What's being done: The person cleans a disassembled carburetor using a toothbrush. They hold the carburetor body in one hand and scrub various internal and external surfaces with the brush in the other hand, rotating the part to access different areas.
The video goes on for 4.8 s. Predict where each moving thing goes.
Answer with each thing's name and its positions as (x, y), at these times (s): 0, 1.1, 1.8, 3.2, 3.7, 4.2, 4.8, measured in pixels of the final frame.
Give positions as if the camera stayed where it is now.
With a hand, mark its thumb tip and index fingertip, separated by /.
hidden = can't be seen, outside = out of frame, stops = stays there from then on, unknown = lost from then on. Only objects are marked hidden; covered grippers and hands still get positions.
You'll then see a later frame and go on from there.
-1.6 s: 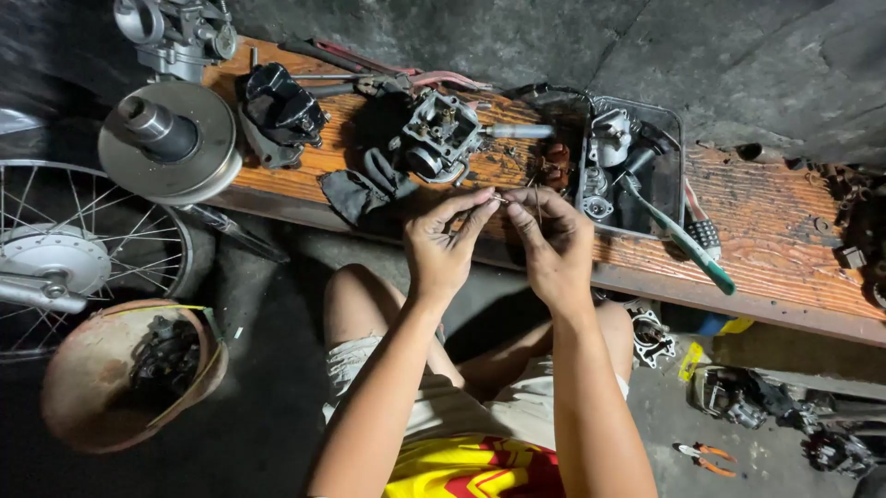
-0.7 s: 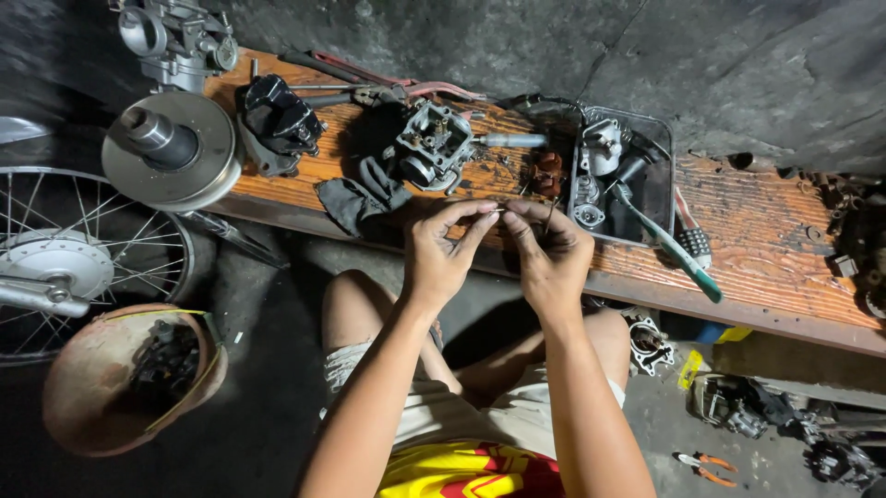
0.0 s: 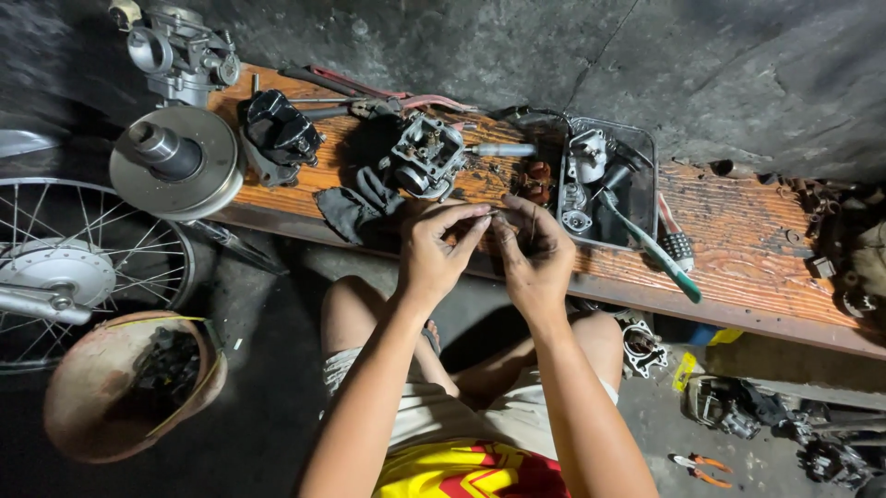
silver carburetor body: (426, 155) (426, 155) (426, 155) (425, 151) (430, 152) (428, 146) (494, 126)
green and white toothbrush: (651, 248) (651, 248) (651, 248) (651, 248) (678, 238) (666, 227) (686, 210)
left hand: (490, 222)/(489, 213) (493, 215)/(487, 208) (448, 197)/(447, 193) (461, 177)/(431, 119) (462, 167)/(429, 121) (451, 168)/(430, 112) (500, 133)/(487, 43)
right hand: (494, 223)/(501, 200) (496, 129)/(500, 121) (484, 152)/(472, 140) (735, 264)/(741, 232) (701, 263)/(711, 245) (697, 251)/(688, 231) (711, 232)/(703, 210)

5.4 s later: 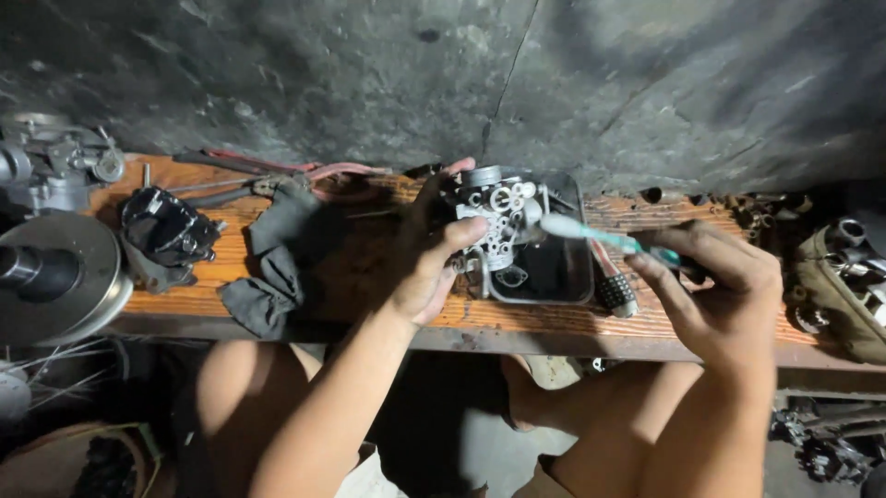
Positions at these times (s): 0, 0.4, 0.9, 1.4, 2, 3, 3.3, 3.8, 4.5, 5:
silver carburetor body: (494, 217) (490, 214) (494, 213) (490, 202) (506, 217) stops
green and white toothbrush: (616, 242) (593, 246) (594, 227) (591, 240) (645, 219) (652, 233) (608, 218) (608, 216) (592, 227) (591, 248)
left hand: (476, 232)/(475, 167) (473, 228)/(465, 169) (474, 232)/(466, 168) (451, 213)/(471, 199) (483, 231)/(471, 173) (491, 236)/(477, 171) (493, 239)/(486, 179) (491, 233)/(487, 181) (479, 227)/(485, 181) (475, 221)/(477, 176)
right hand: (630, 262)/(642, 237) (604, 263)/(617, 250) (601, 244)/(616, 228) (599, 257)/(611, 240) (649, 241)/(670, 214) (665, 261)/(674, 230) (618, 244)/(633, 215) (619, 241)/(636, 215) (608, 247)/(619, 225) (605, 268)/(612, 243)

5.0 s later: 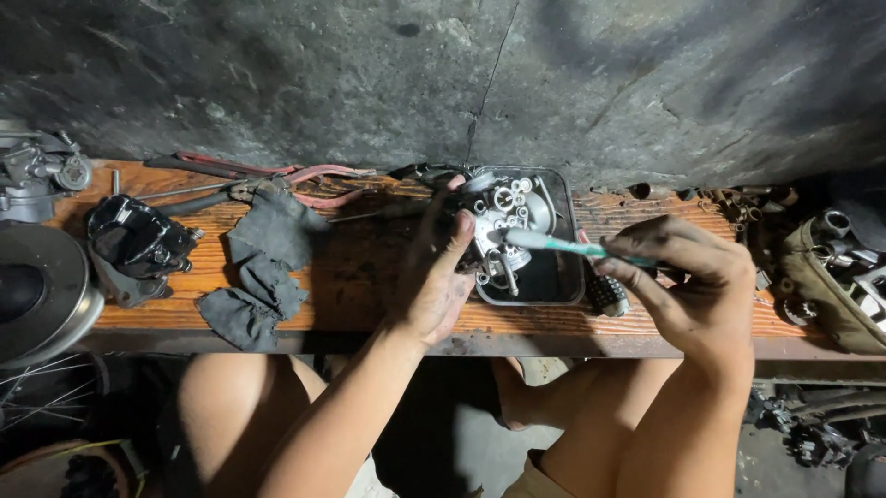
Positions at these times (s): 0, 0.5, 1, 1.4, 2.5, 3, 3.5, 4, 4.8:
green and white toothbrush: (584, 249) (590, 251) (623, 256) (585, 272) (564, 235) (570, 230) (581, 258) (573, 265) (609, 279)
left hand: (466, 223)/(468, 176) (466, 228)/(461, 176) (499, 259)/(447, 161) (500, 257)/(439, 160) (475, 235)/(479, 180) (475, 232)/(483, 179) (466, 229)/(480, 179) (461, 226)/(475, 176) (479, 237)/(469, 176)
right hand: (599, 270)/(606, 245) (604, 271)/(612, 246) (645, 284)/(652, 259) (610, 285)/(609, 269) (579, 260)/(593, 254) (585, 261)/(602, 252) (596, 286)/(605, 279) (591, 292)/(594, 277) (645, 304)/(636, 280)

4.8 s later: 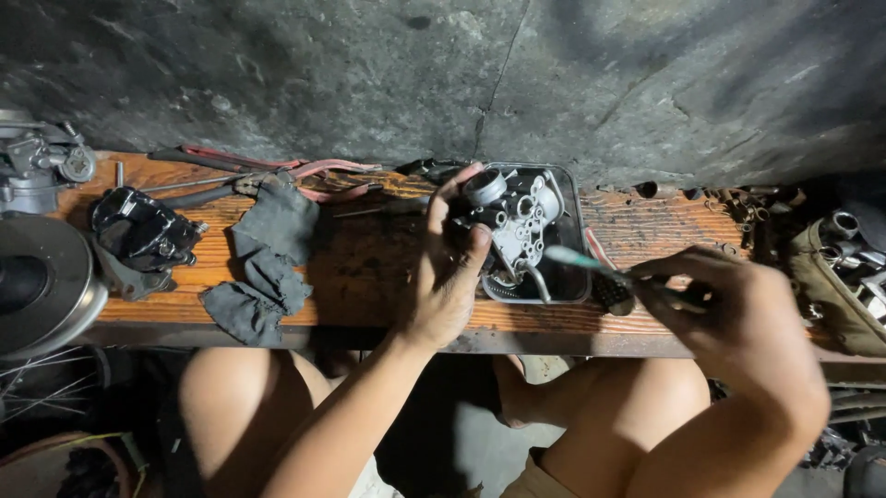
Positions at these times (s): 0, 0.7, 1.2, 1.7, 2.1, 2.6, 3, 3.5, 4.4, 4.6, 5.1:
silver carburetor body: (507, 219) (503, 215) (502, 212) (500, 210) (496, 207) (505, 208) (510, 211) (505, 215) (509, 237) stops
green and white toothbrush: (617, 277) (607, 237) (600, 243) (597, 239) (606, 239) (596, 250) (618, 249) (619, 275) (616, 246) (612, 222) (638, 238)
left hand: (489, 233)/(479, 170) (496, 238)/(474, 166) (496, 240)/(474, 164) (506, 245)/(470, 162) (510, 248)/(451, 164) (504, 249)/(450, 161) (504, 252)/(452, 160) (492, 268)/(462, 178) (548, 286)/(498, 186) (543, 284)/(495, 188) (534, 272)/(494, 184)
right hand: (653, 302)/(645, 278) (624, 267)/(642, 241) (613, 266)/(632, 242) (612, 263)/(628, 240) (621, 262)/(644, 245) (602, 268)/(611, 242) (626, 270)/(632, 245) (645, 295)/(646, 273) (638, 276)/(654, 258) (628, 254)/(645, 231) (657, 271)/(675, 259)

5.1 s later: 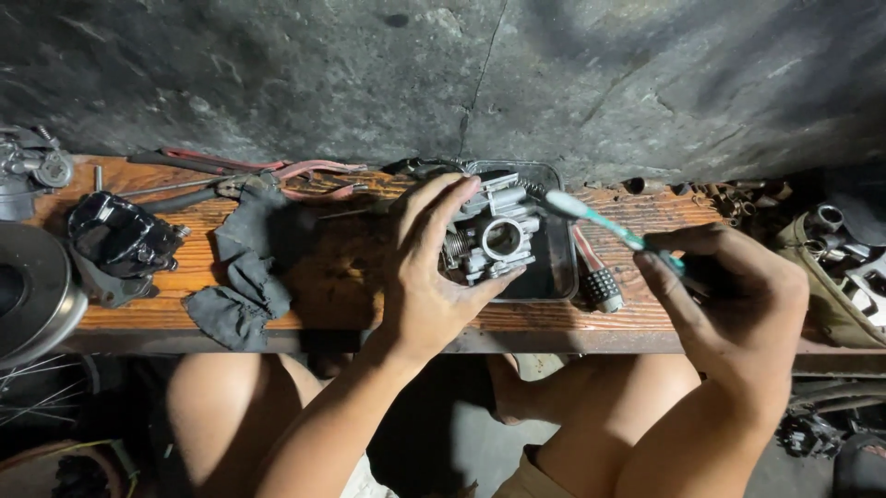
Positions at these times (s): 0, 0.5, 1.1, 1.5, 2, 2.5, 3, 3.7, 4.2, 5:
green and white toothbrush: (622, 232) (615, 228) (596, 237) (607, 243) (613, 240) (622, 245) (598, 251) (580, 231) (572, 207) (574, 224)
left hand: (519, 269)/(474, 181) (522, 272)/(487, 188) (517, 266)/(483, 190) (515, 260)/(476, 196) (514, 263)/(473, 205) (515, 267)/(464, 202) (514, 269)/(463, 206) (511, 255)/(446, 212) (540, 281)/(513, 242) (501, 327)/(497, 196)
right hand: (641, 265)/(658, 253) (626, 255)/(645, 243) (606, 262)/(618, 253) (619, 264)/(634, 263) (625, 266)/(641, 264) (631, 268)/(650, 261) (608, 275)/(628, 266) (605, 288)/(612, 255) (513, 285)/(537, 221) (535, 302)/(541, 228)

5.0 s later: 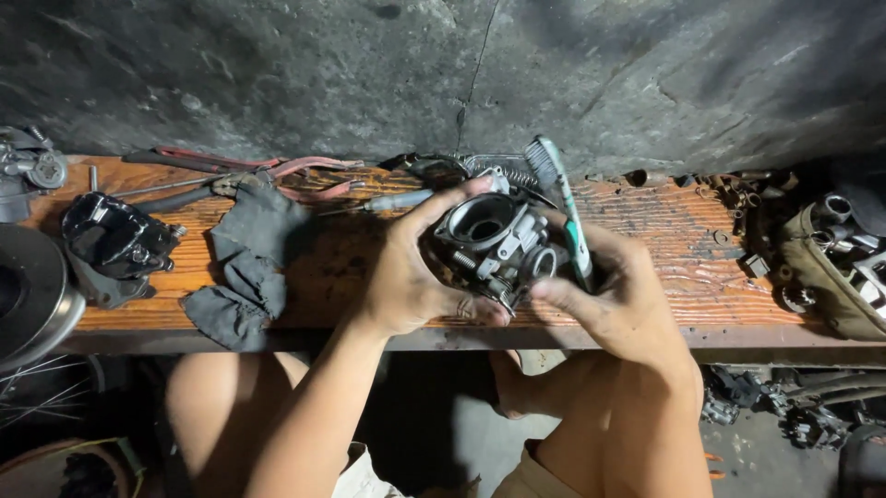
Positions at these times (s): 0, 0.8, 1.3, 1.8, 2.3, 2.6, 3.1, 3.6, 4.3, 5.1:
silver carburetor body: (493, 241) (463, 213) (462, 211) (468, 221) (467, 220) (465, 218) (457, 212) (464, 217) (452, 212) (450, 213)
green and white toothbrush: (569, 217) (582, 272) (627, 239) (584, 212) (568, 230) (572, 219) (571, 225) (569, 261) (569, 240) (565, 256)
left hand: (495, 321)/(491, 189) (488, 284)/(437, 156) (497, 286)/(446, 158) (500, 290)/(461, 169) (499, 292)/(460, 169) (499, 290)/(455, 167) (505, 278)/(434, 162) (507, 280)/(436, 169) (508, 269)/(426, 169) (493, 282)/(431, 165)
right hand: (531, 296)/(536, 222) (600, 293)/(601, 272) (653, 273)/(648, 237) (607, 237)/(615, 212) (592, 253)/(593, 224) (599, 246)/(605, 216) (593, 246)/(592, 218) (591, 279)/(584, 258) (596, 271)/(603, 239) (607, 280)/(608, 253)

